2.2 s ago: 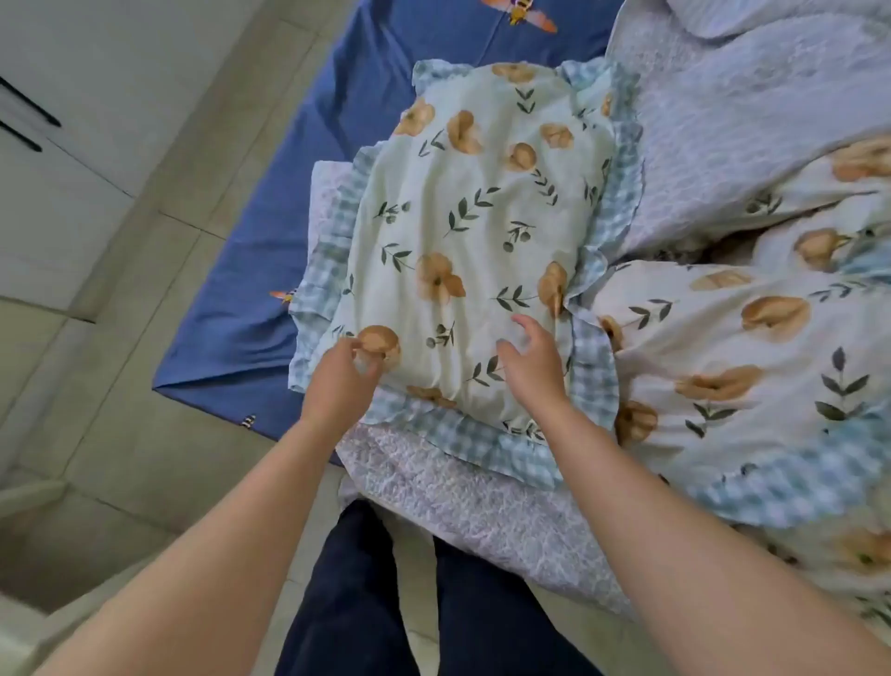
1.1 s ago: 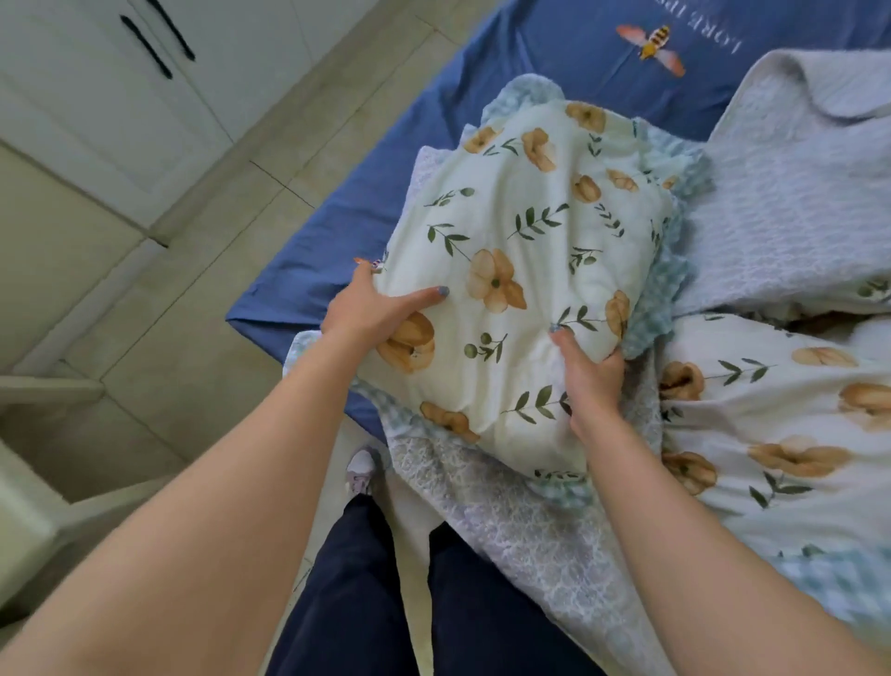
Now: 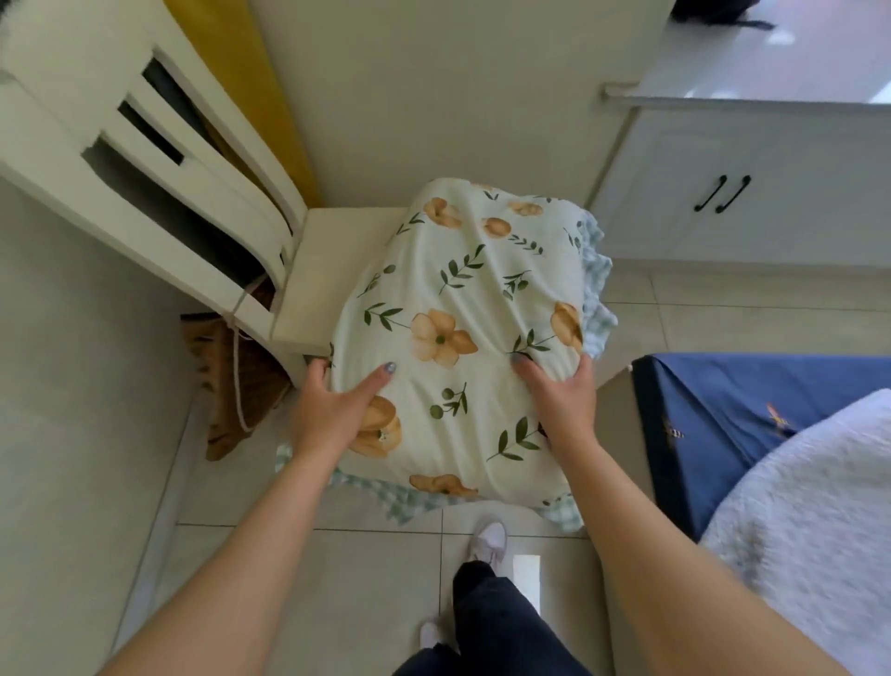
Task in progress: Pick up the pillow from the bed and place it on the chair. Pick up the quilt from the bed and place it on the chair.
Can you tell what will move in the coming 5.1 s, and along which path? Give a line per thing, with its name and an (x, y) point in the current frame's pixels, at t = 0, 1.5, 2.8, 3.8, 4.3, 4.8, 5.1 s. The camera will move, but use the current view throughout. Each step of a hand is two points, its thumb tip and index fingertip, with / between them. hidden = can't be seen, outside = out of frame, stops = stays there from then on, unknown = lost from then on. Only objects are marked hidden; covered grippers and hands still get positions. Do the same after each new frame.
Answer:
floral pillow with checked ruffle: (459, 342) (357, 231) stops
left hand: (392, 363)/(347, 359) (348, 285)/(353, 275) outside outside outside outside unknown
right hand: (518, 354)/(556, 344) (413, 288)/(418, 284) outside outside outside unknown

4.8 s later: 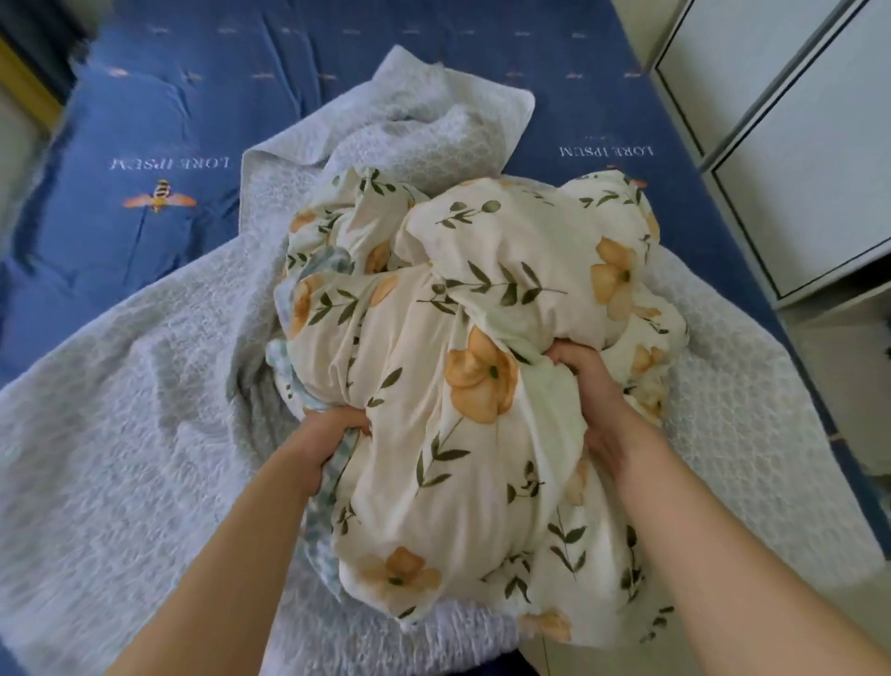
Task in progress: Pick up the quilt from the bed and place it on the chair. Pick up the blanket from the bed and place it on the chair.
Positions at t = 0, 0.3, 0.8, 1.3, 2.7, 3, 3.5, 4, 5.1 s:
cream floral quilt: (480, 383) (340, 431) hidden hidden hidden hidden hidden hidden hidden
left hand: (377, 429)/(378, 405) (217, 388)/(204, 379) unknown
right hand: (540, 367)/(542, 367) (450, 314)/(459, 354) unknown

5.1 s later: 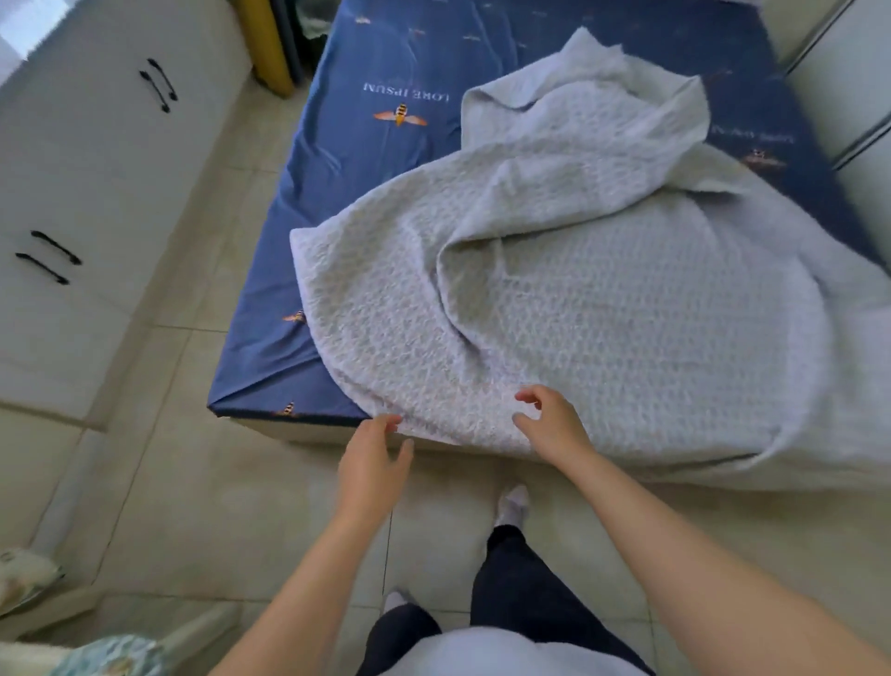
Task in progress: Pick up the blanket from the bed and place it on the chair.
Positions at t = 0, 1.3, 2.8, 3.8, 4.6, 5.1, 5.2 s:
light grey patterned blanket: (599, 279) (587, 240) (575, 238) (590, 49) (713, 87) (681, 161) (662, 171)
left hand: (409, 441)/(400, 419) (527, 274)/(528, 279) (522, 276)/(516, 277) outside (734, 79)/(749, 1) (626, 189)/(600, 173) (624, 208)/(595, 190)
right hand: (513, 416)/(515, 399) (621, 301)/(618, 303) (595, 259)/(585, 208) outside (828, 0)/(822, 8) (708, 170)/(706, 179) (679, 192)/(687, 197)

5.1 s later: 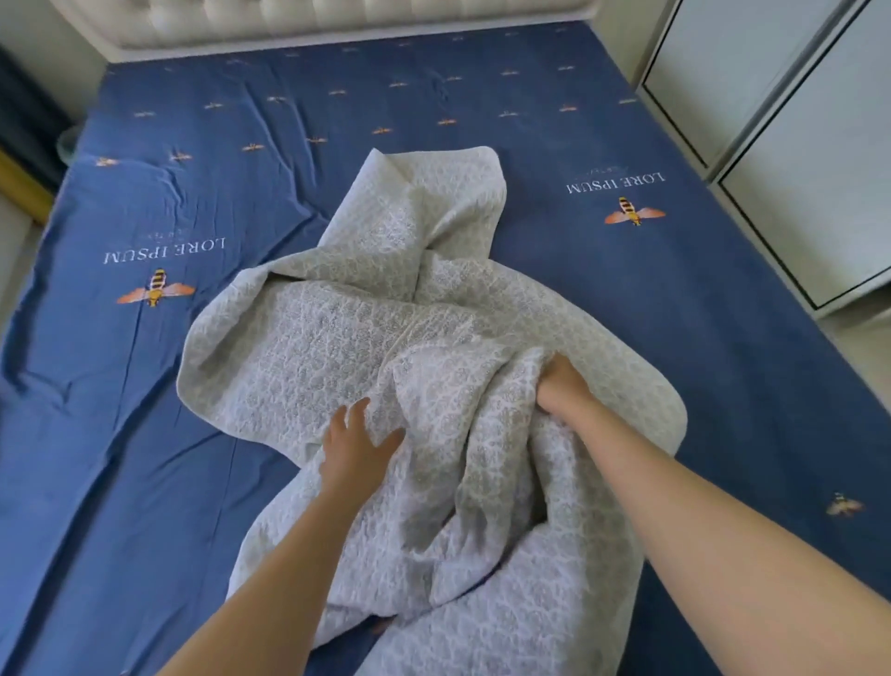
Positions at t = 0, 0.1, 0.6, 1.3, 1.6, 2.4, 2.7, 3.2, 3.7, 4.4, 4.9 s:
light grey patterned blanket: (445, 404) (439, 398) (443, 383) (413, 410) (304, 428) hidden hidden hidden hidden hidden hidden
left hand: (399, 426)/(366, 395) (417, 435)/(380, 399) (405, 421)/(323, 404) (362, 406)/(331, 396) (307, 524)/(212, 360) unknown
right hand: (514, 363)/(523, 360) (496, 378)/(519, 363) (543, 377)/(568, 357) (487, 390)/(496, 402) (315, 388)/(357, 378) unknown

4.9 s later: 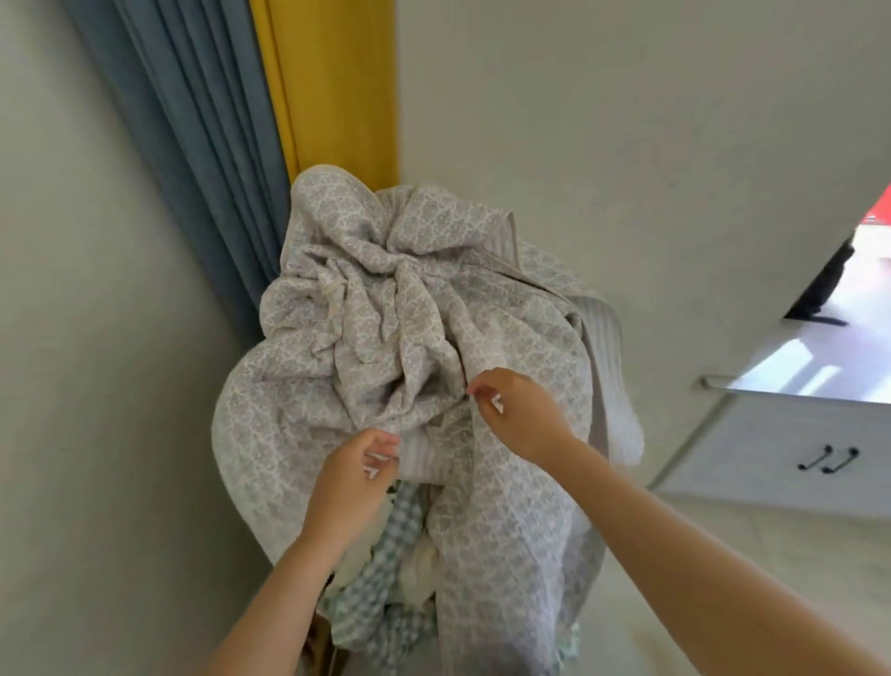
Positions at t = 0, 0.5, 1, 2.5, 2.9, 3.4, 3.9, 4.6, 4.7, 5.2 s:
light grey patterned blanket: (425, 369) (442, 395) (399, 347) outside hidden hidden hidden hidden outside outside
left hand: (397, 455)/(405, 442) (416, 452)/(402, 408) (379, 331)/(314, 273) outside unknown
right hand: (479, 393)/(465, 394) (481, 414)/(480, 367) (398, 315)/(433, 250) unknown

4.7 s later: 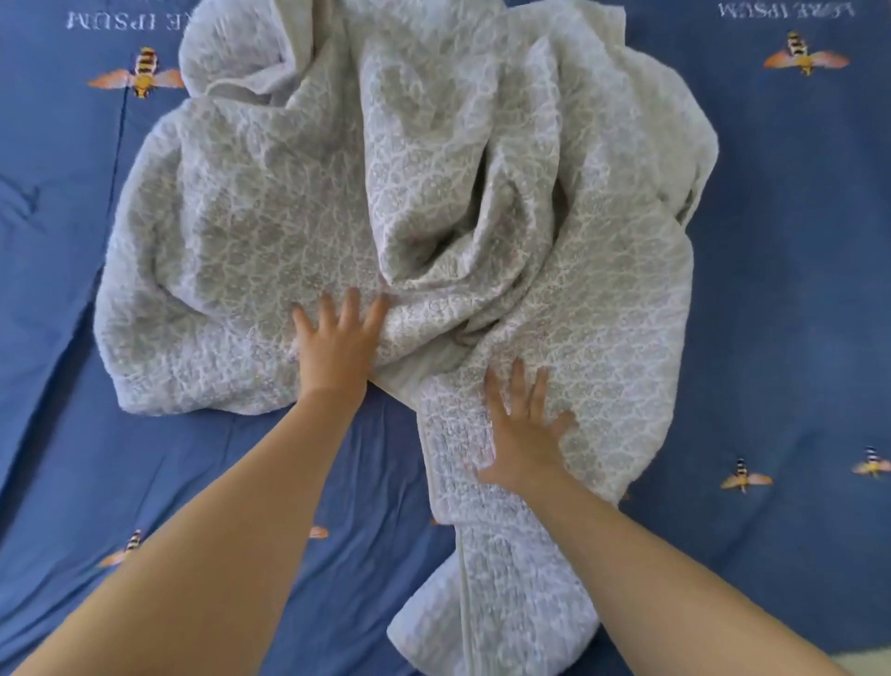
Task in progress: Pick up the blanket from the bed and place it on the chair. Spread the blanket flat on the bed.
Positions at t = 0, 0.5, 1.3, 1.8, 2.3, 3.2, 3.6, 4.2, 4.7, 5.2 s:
light grey patterned blanket: (425, 251) (436, 267) (449, 327) (432, 332) (399, 377) (331, 384) stops
left hand: (351, 353)/(380, 285) (309, 394)/(333, 383) (289, 583)/(297, 560) (241, 522)/(242, 525) (30, 660)/outside outside outside outside outside outside
right hand: (477, 472)/(497, 367) (615, 466)/(559, 425) (472, 478)/(464, 423) (416, 499)/(422, 520) (312, 669)/(318, 634) outside outside outside outside outside

